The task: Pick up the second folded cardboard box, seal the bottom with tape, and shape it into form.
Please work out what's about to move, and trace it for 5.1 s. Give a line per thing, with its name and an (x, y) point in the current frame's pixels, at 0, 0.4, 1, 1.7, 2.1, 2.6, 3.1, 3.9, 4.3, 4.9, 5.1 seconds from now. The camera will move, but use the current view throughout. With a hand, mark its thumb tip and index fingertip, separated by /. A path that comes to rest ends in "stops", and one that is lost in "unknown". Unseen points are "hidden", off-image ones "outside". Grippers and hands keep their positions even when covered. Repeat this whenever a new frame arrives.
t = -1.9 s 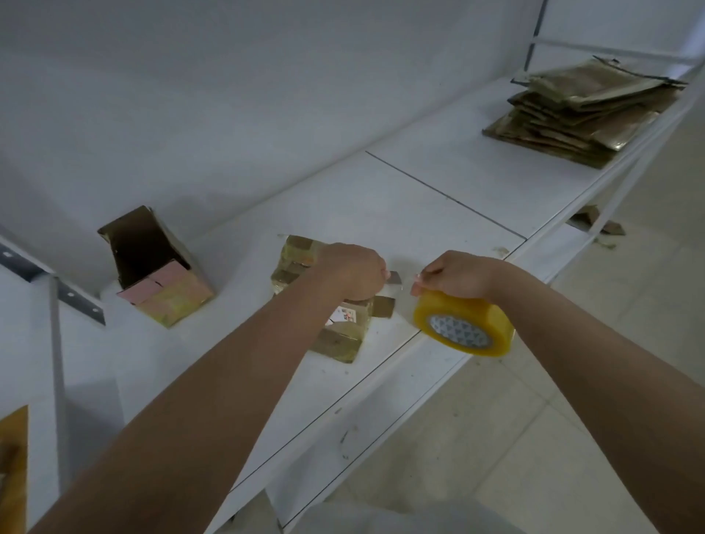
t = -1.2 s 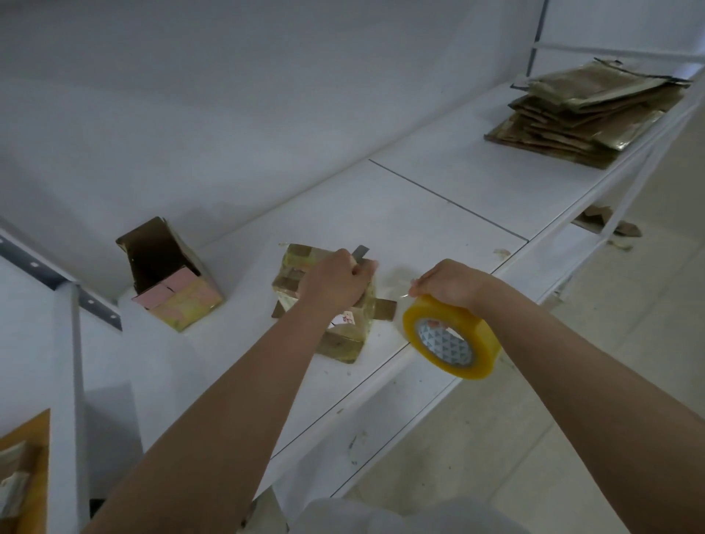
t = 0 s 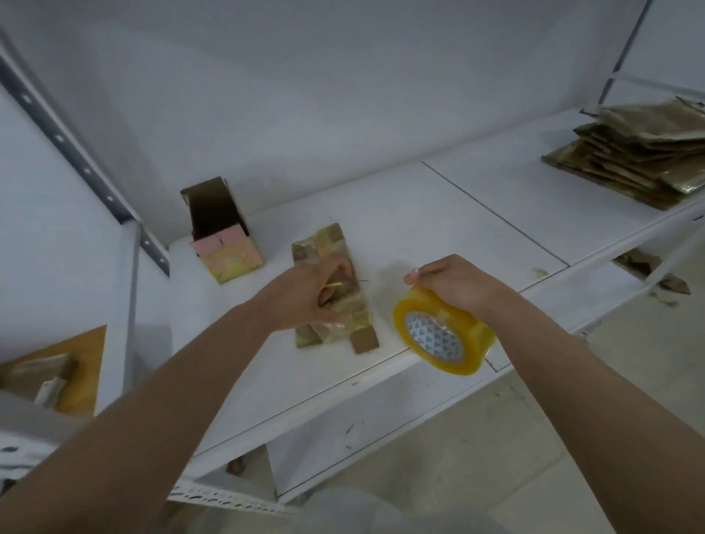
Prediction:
taped brown cardboard box: (331, 286) (344, 278) stops
yellow tape roll: (443, 331) (434, 329) (445, 323) (470, 305) (478, 300) (467, 297) (435, 306) (418, 316) (417, 315) (420, 313) (429, 312)
yellow utility knife: (339, 284) (254, 321) (253, 348) (253, 348) (253, 348) (253, 348) (253, 348) (252, 344) (252, 343) (342, 243) (347, 240)
left hand: (347, 319)/(347, 280) (254, 329)/(254, 322) (425, 254)/(401, 276) (312, 242)/(300, 271) (293, 271)/(287, 302) (296, 282)/(294, 313) (307, 297)/(324, 326) (284, 301)/(276, 315) (249, 333)/(249, 339) (361, 239)/(361, 265) (357, 241)/(359, 268)
right hand: (404, 273)/(403, 277) (392, 269)/(390, 278) (410, 261)/(398, 276) (430, 240)/(433, 265) (416, 268)/(437, 263) (400, 272)/(433, 263) (372, 293)/(400, 280) (373, 292)/(392, 290) (373, 292)/(392, 289) (370, 288)/(394, 289) (379, 286)/(390, 285)

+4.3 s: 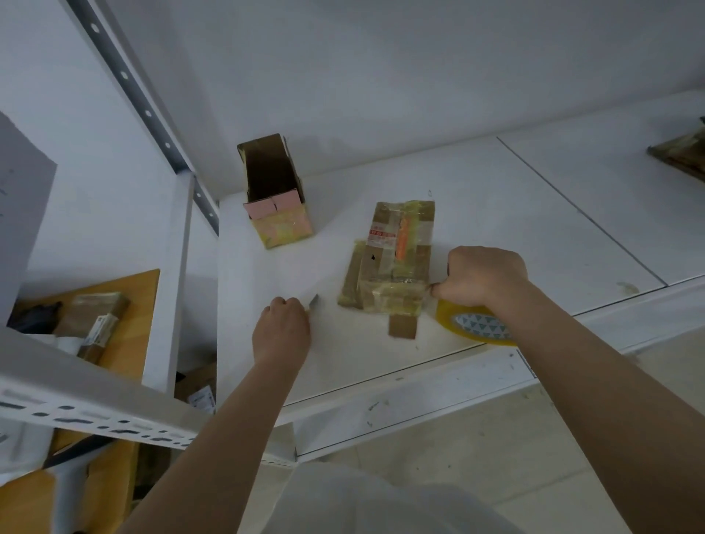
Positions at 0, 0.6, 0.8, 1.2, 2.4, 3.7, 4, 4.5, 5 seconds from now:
taped brown cardboard box: (395, 259) (399, 259) (401, 259) (402, 259) (402, 261) (411, 270) (407, 269) (425, 274) (424, 272)
yellow tape roll: (483, 319) (486, 318) (497, 318) (522, 327) (521, 340) (548, 335) (547, 332) (542, 323) (552, 331)
yellow utility knife: (300, 319) (425, 234) (429, 229) (447, 256) (439, 255) (453, 248) (465, 249) (457, 245) (537, 247)
left hand: (295, 306)/(293, 312) (433, 225)/(429, 255) (427, 227)/(427, 259) (450, 254)/(429, 280) (428, 265)/(421, 273) (445, 280)/(449, 235) (483, 269)/(439, 244) (456, 264)/(459, 252) (550, 257)/(521, 266)
right hand: (434, 285)/(457, 286) (432, 281)/(459, 285) (443, 280)/(454, 280) (466, 279)/(463, 285) (488, 280)/(494, 286) (521, 267)/(514, 272) (521, 263)/(513, 269) (513, 250)/(504, 253) (541, 251)/(519, 253)

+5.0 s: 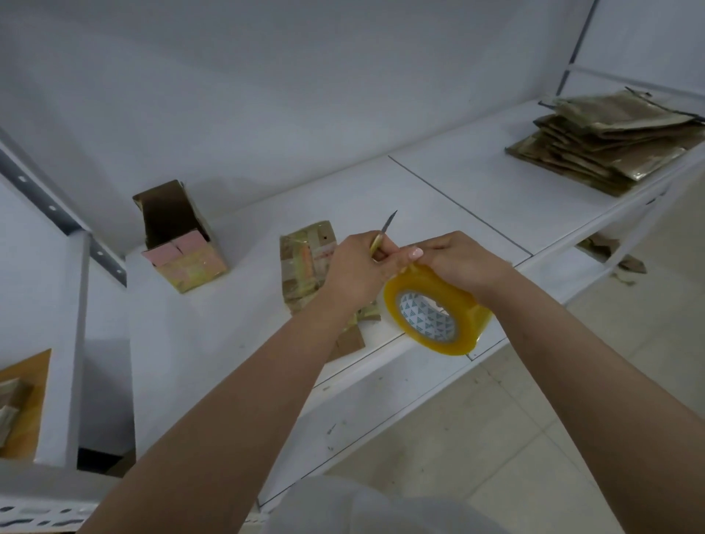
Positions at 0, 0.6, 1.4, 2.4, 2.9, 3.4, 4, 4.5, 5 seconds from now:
yellow tape roll: (435, 310) (432, 302) (415, 275) (393, 295) (397, 293) (407, 285) (451, 287) (454, 294) (454, 294)
yellow utility knife: (377, 241) (316, 237) (218, 300) (283, 323) (285, 231) (331, 254) (363, 269) (359, 270) (347, 255)
left hand: (417, 248)/(398, 261) (346, 235)/(334, 256) (241, 282)/(241, 309) (289, 307)/(302, 334) (300, 228)/(303, 253) (345, 245)/(342, 280) (379, 264)/(354, 289) (369, 259)/(350, 287) (356, 285)/(341, 270)
right hand: (410, 245)/(397, 250) (403, 262)/(398, 263) (361, 250)/(385, 244) (355, 290)/(372, 277) (359, 288)/(378, 282) (380, 277)/(381, 271) (400, 262)/(397, 273) (401, 270)/(401, 274) (402, 264)/(409, 267)

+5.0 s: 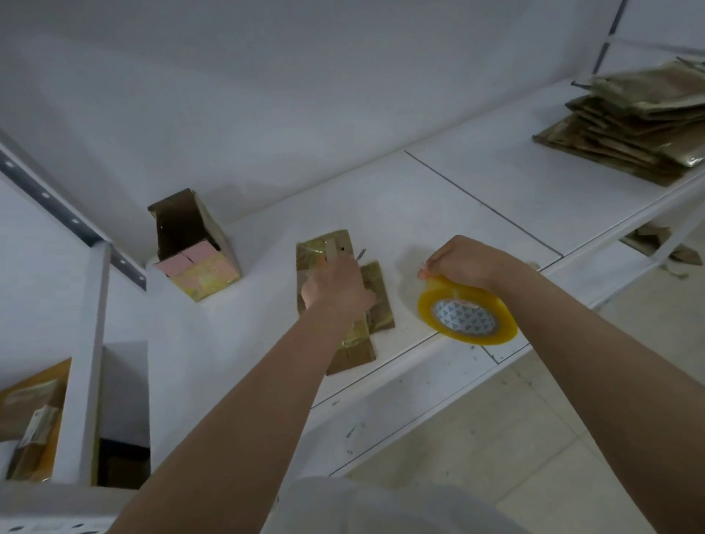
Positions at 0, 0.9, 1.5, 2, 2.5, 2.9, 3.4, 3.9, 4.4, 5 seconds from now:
taped brown cardboard box: (332, 292) (330, 290) (330, 290) (330, 290) (330, 290) (313, 260) (308, 262) (286, 310) (283, 320) (285, 333)
yellow tape roll: (466, 312) (471, 322) (426, 270) (440, 278) (336, 303) stops
yellow utility knife: (351, 266) (378, 254) (352, 255) (231, 357) (205, 370) stops
left hand: (365, 295)/(350, 279) (421, 252)/(400, 264) (393, 254)/(390, 263) (237, 365)/(239, 351) (304, 296)/(293, 290) (297, 282)/(285, 261) (251, 262)/(242, 233) (204, 264)/(237, 211) (226, 271)/(253, 245) (196, 271)/(229, 261)
right hand: (412, 273)/(422, 274) (422, 241)/(412, 257) (423, 221)/(413, 220) (434, 284)/(442, 261) (348, 272)/(344, 278) (306, 279)/(316, 252) (303, 270)/(316, 245) (280, 278)/(282, 273) (270, 286)/(278, 286) (296, 280)/(307, 225)

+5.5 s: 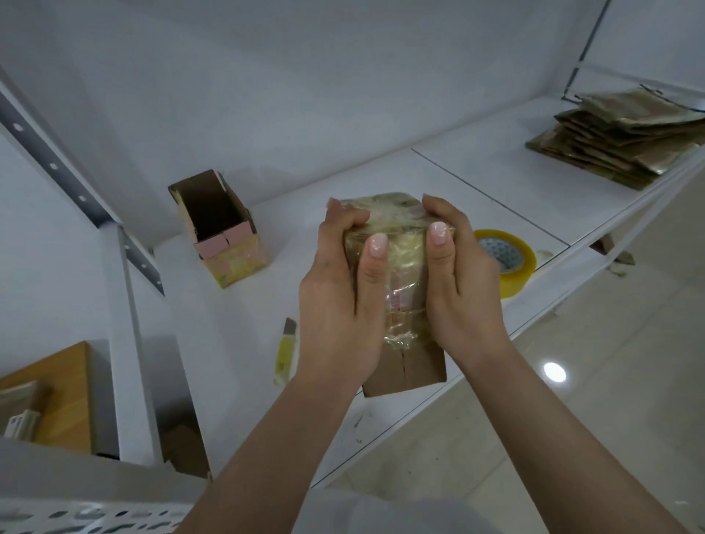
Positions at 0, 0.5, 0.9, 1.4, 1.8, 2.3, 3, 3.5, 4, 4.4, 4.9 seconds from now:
taped brown cardboard box: (394, 281) (345, 305) (379, 287) (397, 212) (402, 199) (410, 204) (417, 195) (414, 229) (408, 235) (410, 253) (417, 258)
left hand: (372, 232)/(371, 215) (326, 232)/(347, 227) (275, 191)/(287, 190) (368, 221)/(374, 197) (411, 230)/(388, 185) (397, 210)/(370, 171) (414, 198)/(369, 148) (394, 189)/(372, 155) (399, 185)/(366, 166) (377, 189)/(371, 185) (394, 202)/(376, 183)
right hand: (437, 222)/(421, 196) (420, 321)/(415, 209) (410, 315)/(416, 250) (452, 188)/(434, 212) (411, 227)/(426, 193) (427, 201)/(434, 179) (437, 202)/(457, 170) (429, 203)/(428, 198) (444, 197)/(427, 194) (478, 188)/(446, 172) (474, 199)/(451, 181)

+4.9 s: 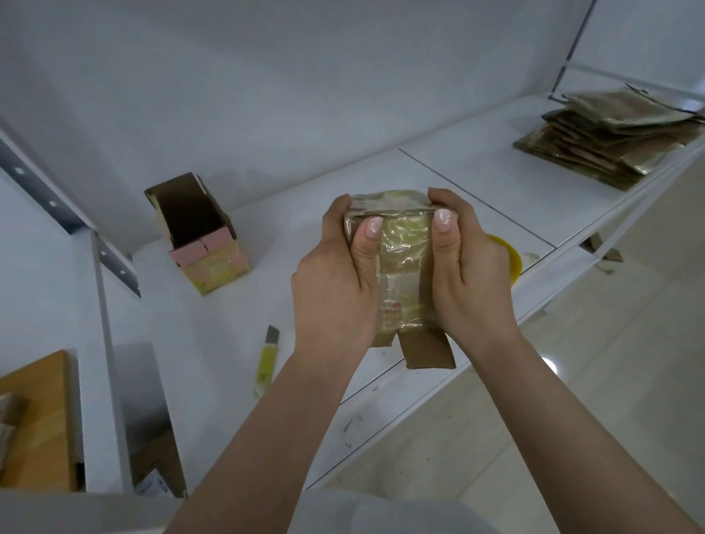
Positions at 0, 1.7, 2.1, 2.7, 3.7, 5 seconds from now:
taped brown cardboard box: (397, 268) (337, 270) (392, 254) (439, 270) (357, 259) (255, 214)
right hand: (450, 210)/(430, 188) (363, 344)/(378, 229) (446, 227)/(439, 227) (490, 229)/(476, 229) (396, 260)/(413, 272) (268, 177)/(291, 179)

